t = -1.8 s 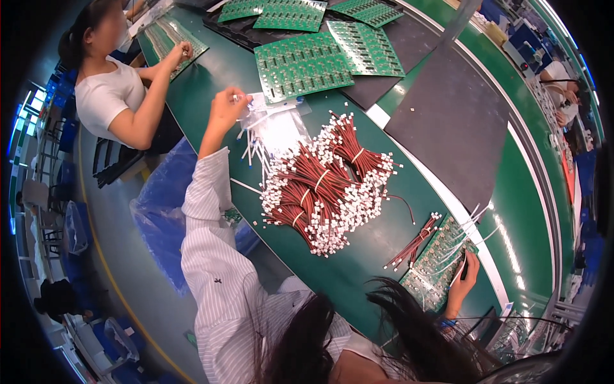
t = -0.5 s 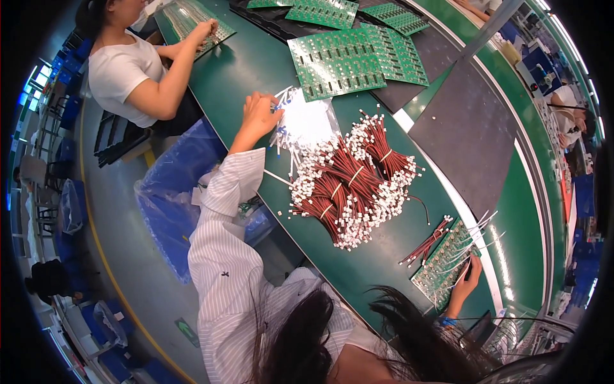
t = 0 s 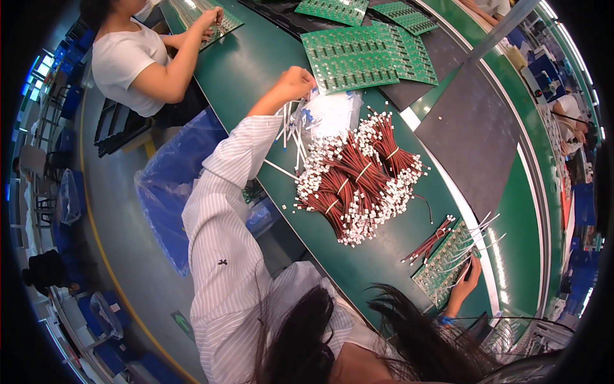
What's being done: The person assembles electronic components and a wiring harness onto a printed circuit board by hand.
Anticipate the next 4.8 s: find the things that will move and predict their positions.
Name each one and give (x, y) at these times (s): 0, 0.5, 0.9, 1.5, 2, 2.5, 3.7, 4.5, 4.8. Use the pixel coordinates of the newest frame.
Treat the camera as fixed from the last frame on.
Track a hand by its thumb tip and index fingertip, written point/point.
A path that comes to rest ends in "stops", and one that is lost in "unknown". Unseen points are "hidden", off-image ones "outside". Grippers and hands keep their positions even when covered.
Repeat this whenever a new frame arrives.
bunch of white flat ribbon cables with blue tips: (293, 123) (293, 123) (292, 111) (289, 103) (285, 94) (282, 102) (274, 106) (288, 102) (285, 103)
left hand: (311, 87)/(311, 89) (290, 159)/(285, 116) (294, 128)/(284, 98) (293, 125)/(272, 90) (279, 110)/(270, 87) (275, 110)/(270, 98) (249, 117)/(238, 106) (295, 139)/(271, 99) (280, 121)/(269, 93)

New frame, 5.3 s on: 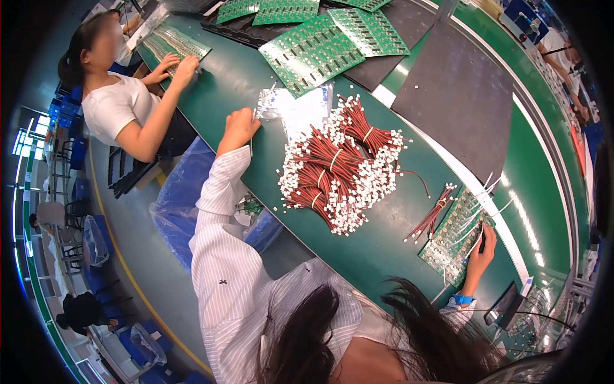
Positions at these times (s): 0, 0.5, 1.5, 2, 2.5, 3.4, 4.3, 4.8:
bunch of white flat ribbon cables with blue tips: (254, 120) (235, 108) (422, 169) (442, 192) stops
white flat ribbon cable: hidden hidden hidden hidden hidden (444, 284) (474, 232) (474, 233)
left hand: (255, 122)/(250, 115) (230, 121)/(227, 119) (408, 171)/(407, 169) (420, 188)/(424, 183) (460, 276)/(453, 284) (431, 281)/(434, 281) (424, 176)/(425, 170) (422, 181)/(423, 170)
right hand: (482, 236)/(485, 225) (481, 235)/(484, 223) (470, 233)/(479, 220) (481, 238)/(493, 226) (469, 277)/(472, 273) (449, 290)/(453, 287) (472, 229)/(474, 228) (473, 231)/(476, 229)

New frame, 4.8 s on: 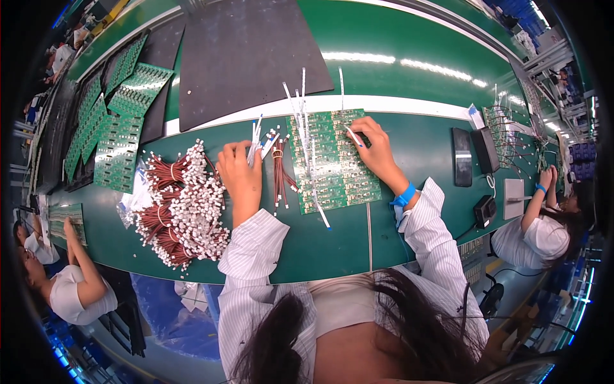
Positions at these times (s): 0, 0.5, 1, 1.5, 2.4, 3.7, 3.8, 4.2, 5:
white flat ribbon cable: (354, 137) (354, 136) (355, 141) (354, 138) (355, 138) (353, 115) stops
white flat ribbon cable: hidden hidden hidden hidden (253, 144) (319, 183) (321, 185) (370, 155) (353, 136)
left hand: (257, 151)/(248, 144) (258, 153)/(251, 146) (251, 151)/(249, 150) (245, 148)/(242, 144) (255, 150)/(251, 151) (307, 181)/(306, 175) (310, 183)/(308, 178) (273, 151)/(265, 138) (257, 152)/(254, 151)
right hand: (352, 136)/(353, 132) (351, 137)/(352, 131) (349, 139)/(348, 132) (351, 138)/(350, 131) (353, 142)/(348, 131) (334, 177)/(327, 188) (336, 181)/(330, 190) (363, 182)/(358, 179) (351, 145)/(354, 142)

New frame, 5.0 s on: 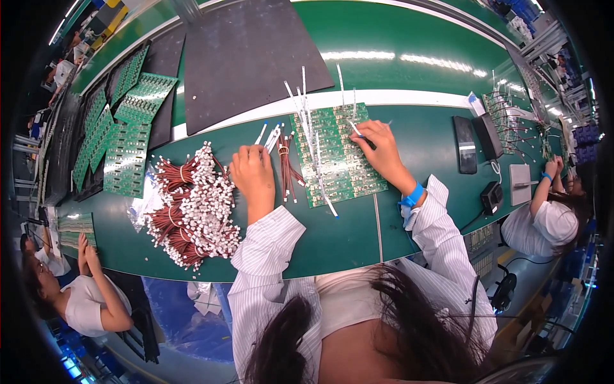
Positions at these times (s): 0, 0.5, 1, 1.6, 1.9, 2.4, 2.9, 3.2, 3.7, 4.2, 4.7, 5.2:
white flat ribbon cable: (356, 131) (367, 150) (359, 135) (358, 134) (355, 132) (352, 124) stops
white flat ribbon cable: (261, 135) (261, 135) (261, 138) (259, 140) (260, 138) (293, 157) (352, 227) (356, 238) (387, 147) (360, 146) (325, 179) (361, 150)
left hand: (264, 151)/(261, 151) (263, 150)/(260, 150) (262, 150)/(260, 148) (259, 153)/(257, 148) (260, 146)/(261, 144) (288, 165)/(293, 156) (300, 181)/(311, 176) (313, 183)/(323, 184) (278, 174)/(294, 157) (288, 166)/(293, 163) (341, 182)/(340, 171) (278, 161)/(287, 153)
right hand: (355, 140)/(357, 137) (356, 144)/(358, 140) (356, 142)/(358, 139) (356, 145)/(355, 139) (355, 145)/(355, 139) (347, 214)/(326, 210) (375, 205)/(345, 222) (372, 233)/(357, 241) (387, 192)/(384, 191) (357, 147)/(357, 143) (344, 187)/(342, 180) (364, 151)/(364, 149)

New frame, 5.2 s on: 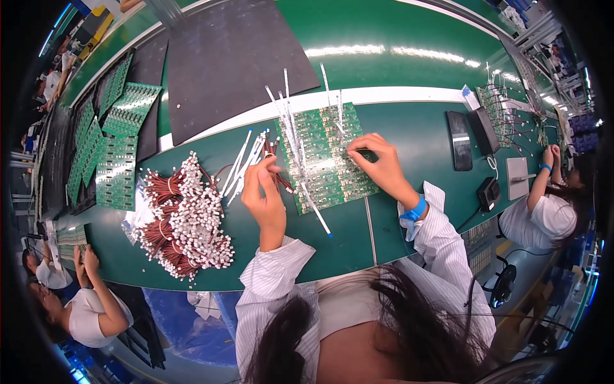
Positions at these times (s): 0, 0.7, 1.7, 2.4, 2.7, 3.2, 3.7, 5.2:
bunch of white flat ribbon cables with blue tips: (243, 165) (243, 165) (243, 165) (243, 165) (243, 165) (243, 165) (243, 165) (251, 152)
white flat ribbon cable: (351, 152) (350, 155) (351, 156) (372, 169) (374, 162) (372, 162) (356, 153) (342, 148)
left hand: (264, 169)/(273, 160) (273, 166)/(282, 159) (279, 165)/(287, 160) (292, 163)/(295, 159) (291, 161)/(293, 157) (296, 160)/(297, 157) (299, 162)/(299, 159) (251, 169)/(239, 157)

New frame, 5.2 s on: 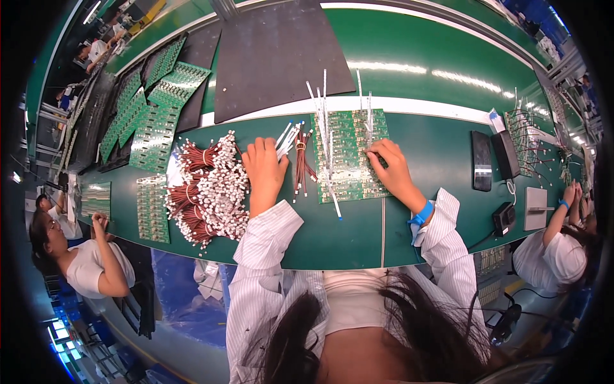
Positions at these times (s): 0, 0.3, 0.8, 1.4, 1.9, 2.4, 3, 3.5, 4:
bunch of white flat ribbon cables with blue tips: (285, 141) (288, 139) (265, 138) (337, 169) (323, 176) (297, 171) (309, 172) (298, 170) (289, 144)
white flat ribbon cable: hidden hidden hidden (360, 154) (360, 167) (346, 163) (353, 175) (389, 166) (413, 131)
left hand: (282, 158)/(272, 144) (283, 148)/(278, 144) (264, 142)/(262, 142) (332, 178)/(335, 172) (328, 177)/(334, 177) (304, 171)/(313, 173) (316, 180)/(316, 180) (312, 174)/(311, 179) (295, 138)/(300, 151)
right hand: (371, 156)/(372, 153) (371, 156)/(370, 153) (371, 156)/(370, 152) (359, 162)/(359, 156) (390, 153)/(371, 158) (381, 177)/(373, 173) (385, 182)/(371, 187) (412, 174)/(405, 168) (405, 146)/(390, 143)

